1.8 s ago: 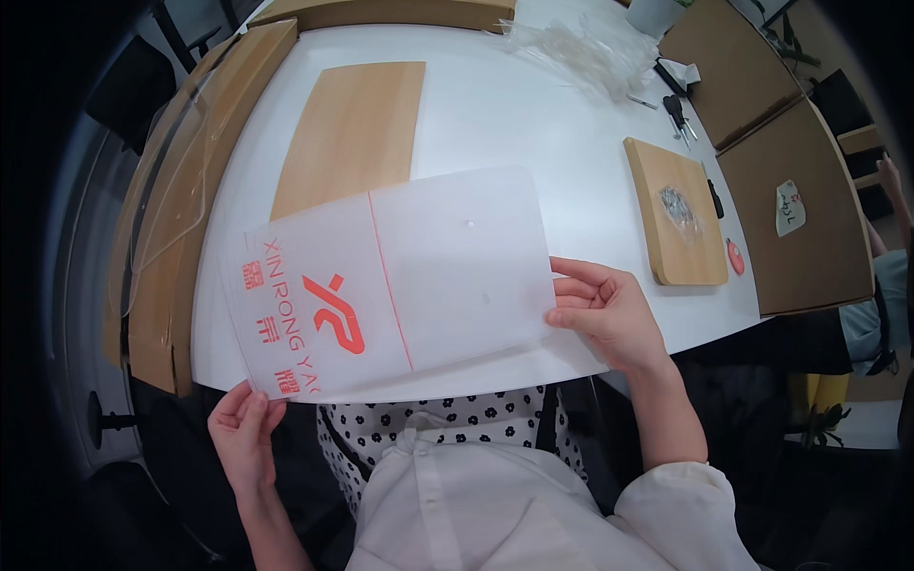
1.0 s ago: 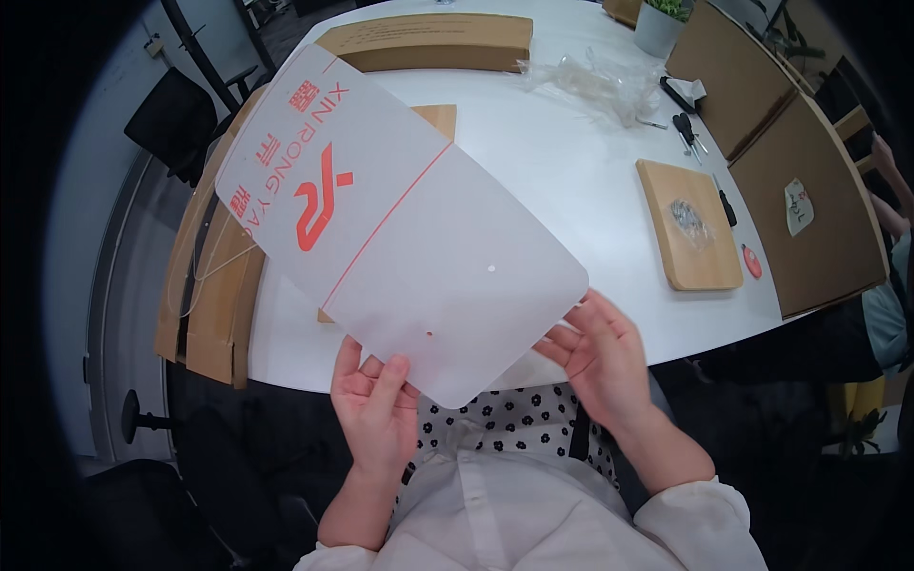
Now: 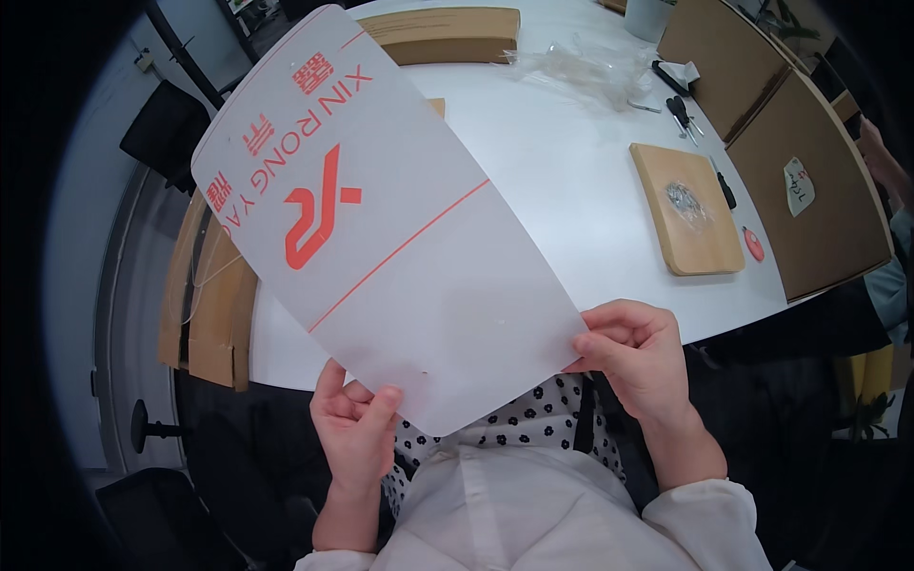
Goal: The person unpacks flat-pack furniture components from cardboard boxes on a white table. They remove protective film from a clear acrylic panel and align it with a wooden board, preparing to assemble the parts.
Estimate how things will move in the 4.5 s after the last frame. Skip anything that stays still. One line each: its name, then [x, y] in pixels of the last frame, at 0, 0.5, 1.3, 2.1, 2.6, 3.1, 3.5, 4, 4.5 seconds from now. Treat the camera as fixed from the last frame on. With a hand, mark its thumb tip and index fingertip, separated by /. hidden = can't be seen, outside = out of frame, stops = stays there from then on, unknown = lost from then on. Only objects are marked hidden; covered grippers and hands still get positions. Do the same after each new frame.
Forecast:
clear acrylic panel: [388, 240] [468, 290] [447, 392] [443, 407] [445, 411] stops
protective film with red logo: [388, 240] [468, 290] [453, 401] [447, 415] [447, 417] [450, 420] stops
left hand: [393, 388]/[361, 332] [439, 412]/[435, 382] [408, 373]/[395, 348] [407, 392]/[398, 372] [409, 397]/[399, 379] unknown
right hand: [577, 340]/[568, 325] [628, 111]/[573, 105] [485, 337]/[462, 328] [476, 364]/[460, 346] [476, 373]/[459, 354] [480, 375]/[463, 356] stops

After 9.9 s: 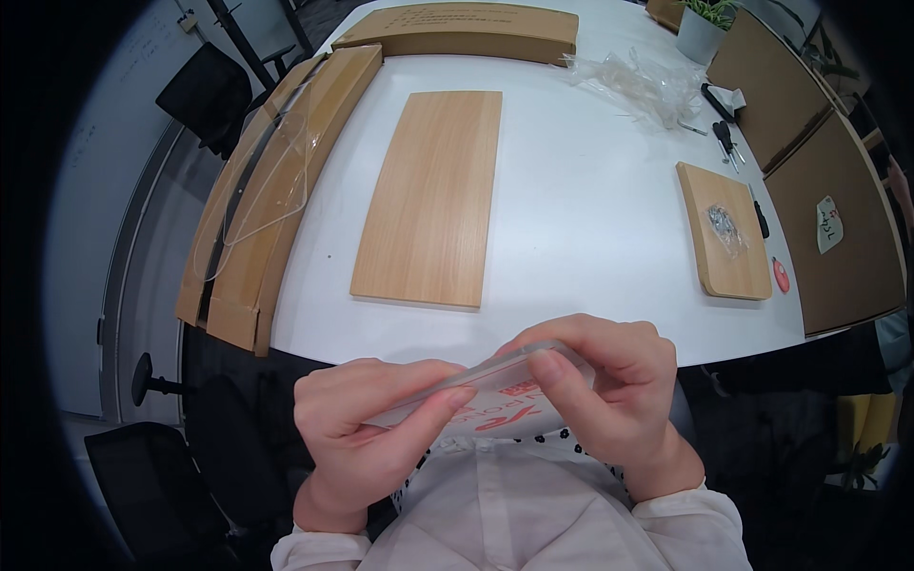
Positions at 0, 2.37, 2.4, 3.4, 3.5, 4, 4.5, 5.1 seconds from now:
clear acrylic panel: [497, 401] [468, 208] [468, 208] [470, 205] [470, 205] [472, 218] [471, 204] [470, 209]
protective film with red logo: [500, 408] [472, 208] [471, 208] [471, 205] [472, 205] [476, 218] [480, 202] [493, 205]
right hand: [530, 361]/[510, 345] [448, 300]/[445, 288] [448, 300]/[446, 289] [443, 317]/[444, 307] [446, 319]/[448, 313] [447, 316]/[452, 313] [445, 287]/[452, 291] [429, 284]/[459, 299]

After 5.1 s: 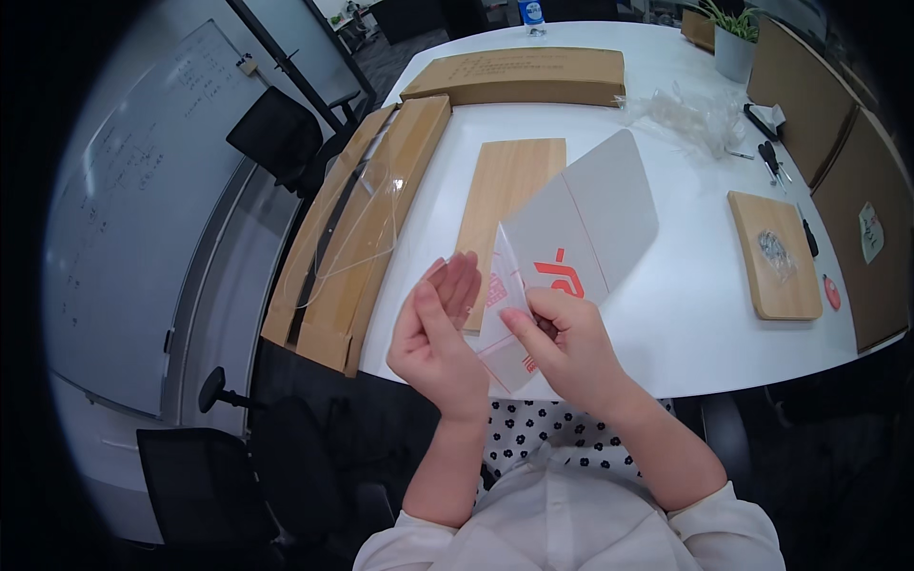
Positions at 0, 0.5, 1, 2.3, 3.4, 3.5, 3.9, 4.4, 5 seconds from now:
clear acrylic panel: [546, 254] [571, 279] [533, 258] [569, 308] [319, 209] [327, 206] [372, 193] [438, 171] [457, 185]
protective film with red logo: [564, 250] [596, 277] [568, 244] [607, 297] [732, 45] [745, 60] [701, 128] [686, 103] [668, 81]
crumpled clear plastic wrap pile: [687, 120] [687, 120] [687, 120] [687, 120] [687, 120] [687, 120] [672, 120] [667, 93] [647, 68]
left hand: [430, 288]/[451, 263] [447, 267]/[475, 259] [435, 285]/[458, 263] [486, 325]/[490, 314] [257, 315]/[264, 301] [266, 309]/[273, 294] [303, 284]/[308, 270] [340, 264]/[347, 250] [355, 274]/[362, 261]
right hand: [512, 318]/[537, 331] [556, 321]/[570, 346] [516, 342]/[542, 345] [578, 309]/[575, 322] [765, 60]/[761, 44] [764, 72]/[762, 60] [681, 139]/[699, 112] [689, 105]/[684, 91] [677, 83]/[668, 68]

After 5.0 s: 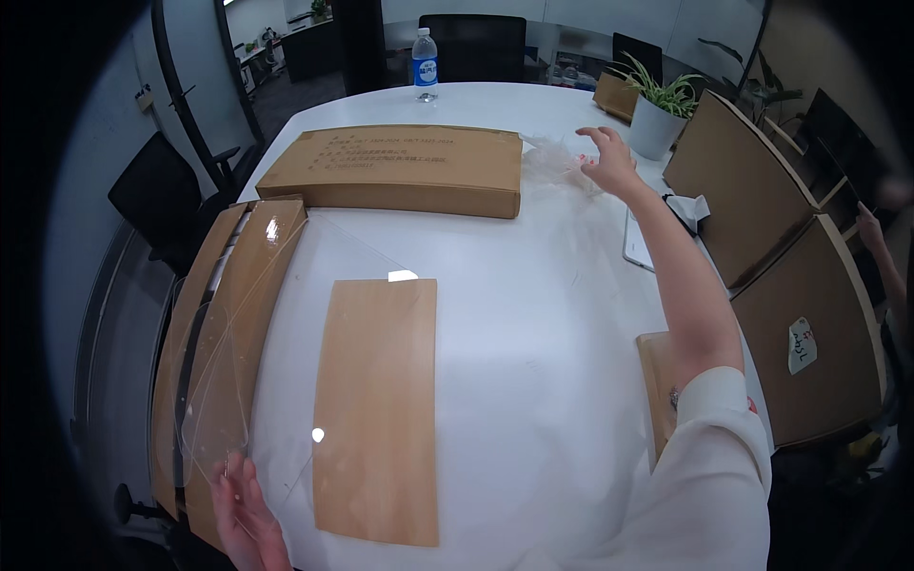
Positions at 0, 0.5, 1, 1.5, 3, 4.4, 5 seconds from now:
clear acrylic panel: [307, 347] [334, 358] [327, 362] [326, 349] [203, 375] [199, 393] [199, 393]
left hand: [219, 476]/[222, 457] [233, 493]/[237, 470] [233, 503]/[234, 480] [244, 487]/[241, 461] [174, 421]/[147, 422] [564, 517]/[568, 482] [663, 440]/[626, 392]
right hand: [588, 176]/[580, 157] [628, 270]/[627, 266] [600, 262]/[591, 257] [569, 185]/[568, 184] [215, 296]/[228, 267] [692, 309]/[693, 293] [706, 415]/[702, 404]

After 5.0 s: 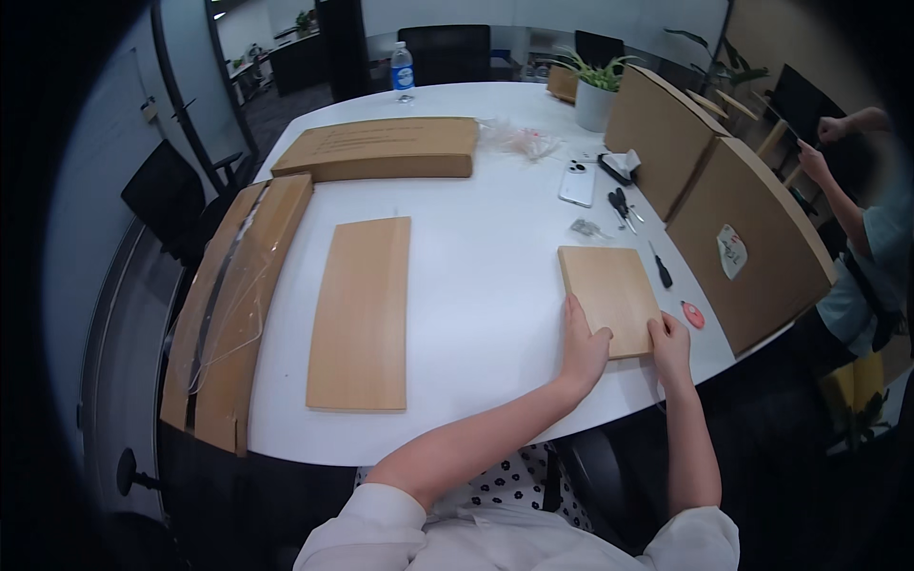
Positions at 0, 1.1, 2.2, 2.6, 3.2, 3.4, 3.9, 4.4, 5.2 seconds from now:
small wooden board with rounded corners: [611, 300] [490, 328] [628, 326] [491, 326] [477, 325] [480, 323] [512, 285] [501, 282] [525, 191]
small wooden board with rounded corners: [606, 304] [476, 332] [472, 327] [475, 328] [478, 328] [483, 320] [528, 259] [506, 264] [522, 199]
left hand: [604, 329]/[569, 296] [465, 380]/[434, 330] [447, 365]/[418, 322] [446, 351]/[420, 321] [450, 361]/[417, 319] [454, 344]/[435, 309] [456, 265]/[450, 231] [458, 269]/[445, 240] [355, 319]/[338, 283]
right hand: [652, 320]/[649, 315] [539, 359]/[553, 335] [668, 338]/[659, 336] [542, 335]/[541, 333] [523, 350]/[528, 325] [533, 346]/[540, 310] [528, 336]/[526, 311] [524, 336]/[528, 299] [541, 193]/[546, 198]

